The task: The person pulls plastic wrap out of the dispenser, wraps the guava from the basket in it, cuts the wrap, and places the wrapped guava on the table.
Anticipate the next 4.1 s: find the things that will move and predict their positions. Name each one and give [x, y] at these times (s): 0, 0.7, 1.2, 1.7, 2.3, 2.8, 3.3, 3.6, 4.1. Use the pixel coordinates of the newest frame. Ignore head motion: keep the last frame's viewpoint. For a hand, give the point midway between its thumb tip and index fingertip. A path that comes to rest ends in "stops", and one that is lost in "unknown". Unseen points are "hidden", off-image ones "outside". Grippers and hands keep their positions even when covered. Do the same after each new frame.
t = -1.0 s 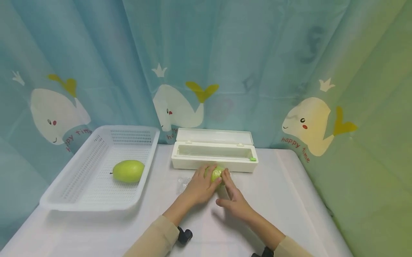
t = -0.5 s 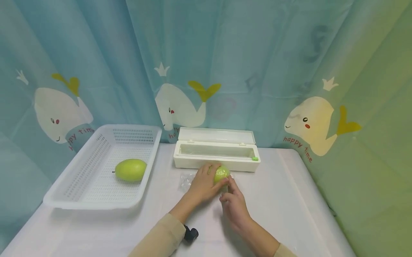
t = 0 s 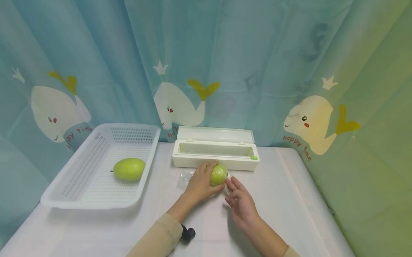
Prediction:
left hand: [221, 175] [222, 174] [219, 175] [217, 176] [217, 176] [218, 178] [218, 180] [215, 177] [213, 178]
right hand: [230, 188] [229, 189] [231, 190] [227, 188] [225, 187] [227, 186] [229, 175] [220, 179] [223, 185]

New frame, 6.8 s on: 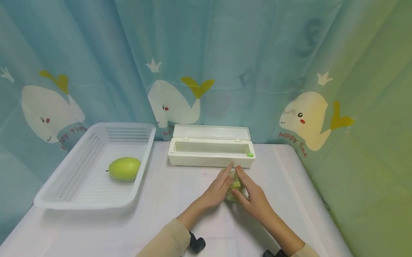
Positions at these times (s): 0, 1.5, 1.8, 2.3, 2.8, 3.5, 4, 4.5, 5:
green guava in plastic wrap: [234, 185] [243, 183] [238, 184] stops
left hand: [232, 168] [254, 184] [249, 185] [250, 188] [249, 182] [250, 186] [245, 182] [242, 185] [238, 181]
right hand: [234, 180] [249, 180] [243, 183] [244, 188] [241, 184] [241, 183] [239, 177] [236, 178] [231, 178]

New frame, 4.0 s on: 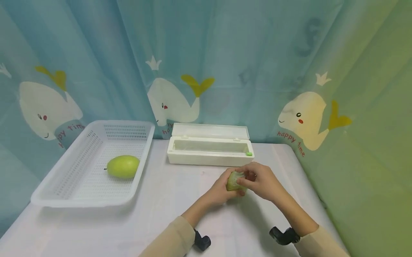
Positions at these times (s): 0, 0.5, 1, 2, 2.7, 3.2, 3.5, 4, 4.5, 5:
green guava in plastic wrap: [236, 182] [238, 183] [237, 182] [248, 184] [267, 178] [274, 176] [275, 174] [275, 175] [273, 174] [270, 174]
left hand: [243, 181] [240, 184] [237, 179] [235, 180] [257, 185] [267, 184] [269, 183] [270, 183] [269, 183] [254, 181]
right hand: [238, 176] [234, 177] [230, 177] [256, 180] [274, 179] [278, 174] [279, 171] [280, 170] [278, 168] [276, 168]

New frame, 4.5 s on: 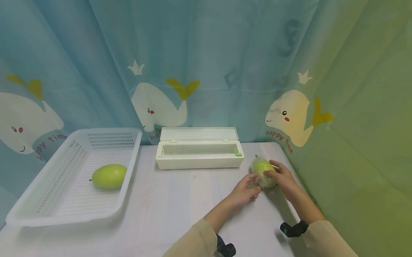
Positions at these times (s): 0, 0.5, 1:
left hand: [260, 182] [245, 181] [209, 162]
right hand: [268, 167] [266, 167] [257, 156]

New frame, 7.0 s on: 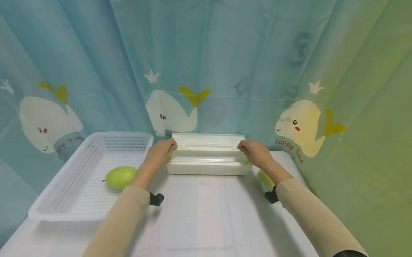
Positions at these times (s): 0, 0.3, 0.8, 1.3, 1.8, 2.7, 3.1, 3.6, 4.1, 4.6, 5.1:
clear plastic wrap sheet: [208, 153] [207, 152] [208, 150] [208, 148] [209, 146] [209, 144] [210, 143] stops
left hand: [175, 148] [174, 144] [174, 142] [175, 140] [174, 138] [172, 134] [172, 133] [171, 134] [169, 134] [167, 133] [166, 131]
right hand: [239, 149] [240, 148] [242, 146] [243, 145] [245, 142] [247, 137] [248, 135] [249, 134] [251, 134] [252, 132] [254, 130]

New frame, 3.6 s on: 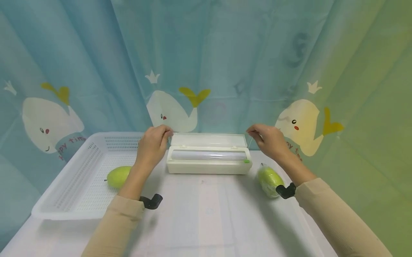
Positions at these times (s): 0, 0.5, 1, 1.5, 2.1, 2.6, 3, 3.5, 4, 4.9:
clear plastic wrap sheet: [209, 141] [210, 141] [210, 140] [210, 139] [211, 138] [211, 136] [211, 136] [211, 135] stops
left hand: [172, 133] [170, 134] [168, 133] [167, 130] [168, 128] [166, 125] [164, 124] [162, 123] [161, 122] [158, 119]
right hand: [248, 133] [251, 133] [252, 131] [253, 129] [257, 127] [259, 124] [260, 122] [261, 120] [262, 118] [267, 115]

